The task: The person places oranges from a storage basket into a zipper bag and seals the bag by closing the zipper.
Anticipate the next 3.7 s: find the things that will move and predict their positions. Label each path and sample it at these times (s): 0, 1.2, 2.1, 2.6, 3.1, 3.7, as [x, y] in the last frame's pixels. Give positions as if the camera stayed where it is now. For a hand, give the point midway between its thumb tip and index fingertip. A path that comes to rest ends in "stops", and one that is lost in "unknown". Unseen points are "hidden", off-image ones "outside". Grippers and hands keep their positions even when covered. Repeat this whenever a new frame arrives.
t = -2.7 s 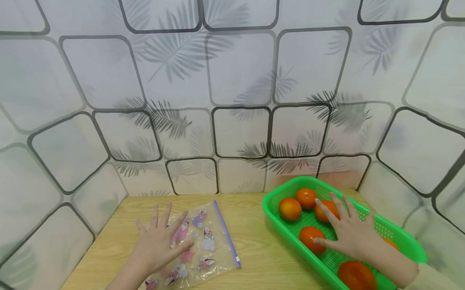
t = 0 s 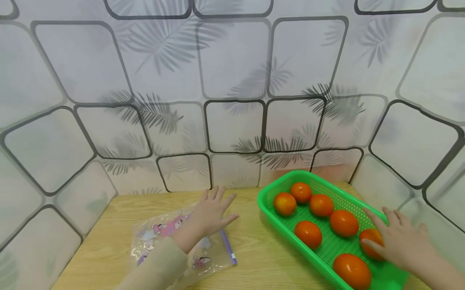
left hand: [237, 205] [261, 205] [267, 210] [266, 209] [268, 206] [270, 204]
right hand: [364, 224] [385, 240] [390, 238] [395, 240] [394, 245] [397, 249]

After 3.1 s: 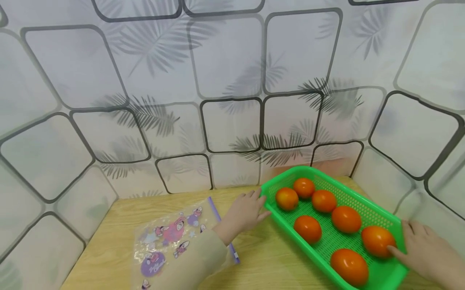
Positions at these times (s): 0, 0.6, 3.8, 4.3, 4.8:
left hand: [268, 204] [271, 202] [276, 192] [274, 193] [270, 195]

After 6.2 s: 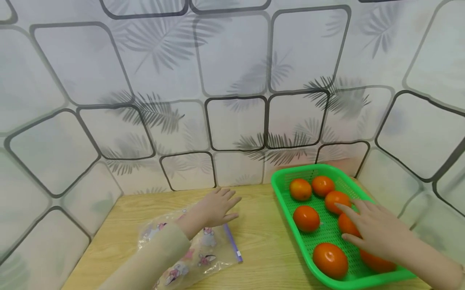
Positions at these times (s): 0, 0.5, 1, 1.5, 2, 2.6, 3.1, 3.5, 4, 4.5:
left hand: [240, 206] [227, 206] [218, 209] [209, 211] [201, 216] [200, 222] [205, 223] [210, 221] stops
right hand: [337, 219] [319, 217] [305, 212] [293, 211] [277, 211] [258, 218] [252, 224] [247, 220] [238, 217] [235, 219]

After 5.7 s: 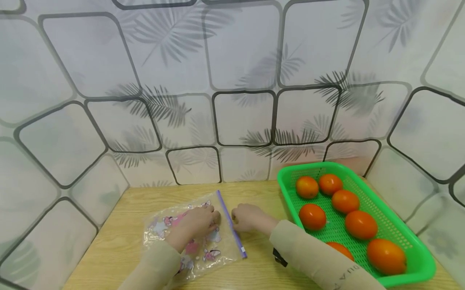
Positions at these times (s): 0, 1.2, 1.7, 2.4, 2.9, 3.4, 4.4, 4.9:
clear printed bag with purple zipper: [193, 239] [193, 237] [193, 235] [196, 229] [196, 217] stops
left hand: [217, 225] [222, 219] [223, 213] [226, 207] [226, 201] [226, 198] [222, 197] [221, 194]
right hand: [236, 224] [236, 226] [231, 222] [226, 216] [224, 210] [224, 208] [234, 201] [236, 202]

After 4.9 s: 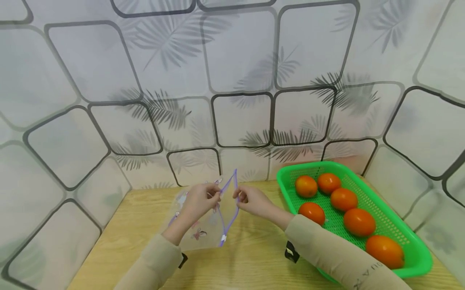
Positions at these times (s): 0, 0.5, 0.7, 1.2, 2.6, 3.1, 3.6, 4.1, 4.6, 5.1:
clear printed bag with purple zipper: [199, 216] [201, 217] [202, 218] [205, 221] [206, 221] [206, 220] [206, 219] [208, 221] stops
left hand: [221, 194] [224, 199] [224, 202] [227, 207] [222, 208] [220, 208] [219, 207] [222, 207] [227, 207] [226, 208]
right hand: [236, 201] [237, 202] [238, 202] [239, 202] [249, 200] [250, 202] [251, 203] [250, 203] [248, 202] [253, 198]

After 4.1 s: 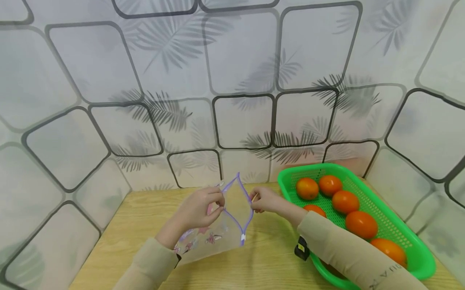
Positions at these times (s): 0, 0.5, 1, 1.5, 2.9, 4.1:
right hand: [251, 205] [250, 205] [254, 201] [262, 202] [286, 200] [301, 212]

